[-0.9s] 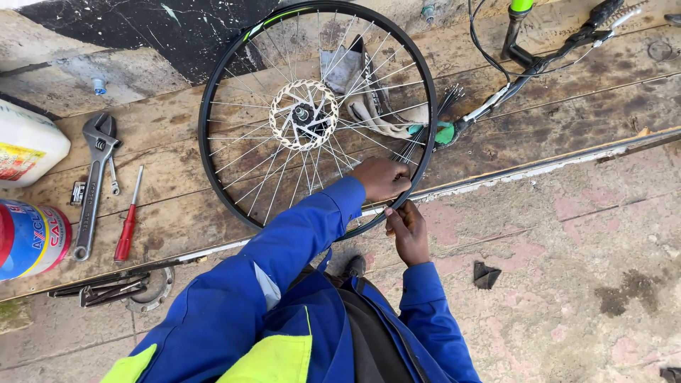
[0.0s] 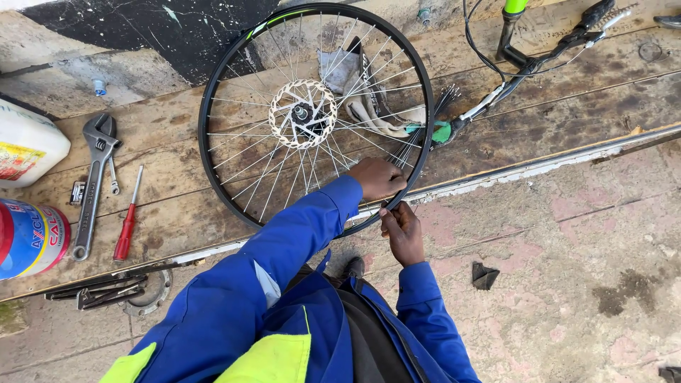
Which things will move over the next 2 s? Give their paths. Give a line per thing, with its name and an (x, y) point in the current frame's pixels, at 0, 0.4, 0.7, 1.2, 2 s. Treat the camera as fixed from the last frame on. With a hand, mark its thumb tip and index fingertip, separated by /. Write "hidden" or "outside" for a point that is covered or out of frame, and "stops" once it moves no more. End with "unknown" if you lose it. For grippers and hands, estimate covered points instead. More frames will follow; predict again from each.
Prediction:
left hand: (407, 177)/(401, 181) (409, 181)/(397, 189) (408, 175)/(403, 181) (412, 180)/(403, 179) (405, 180)/(388, 193)

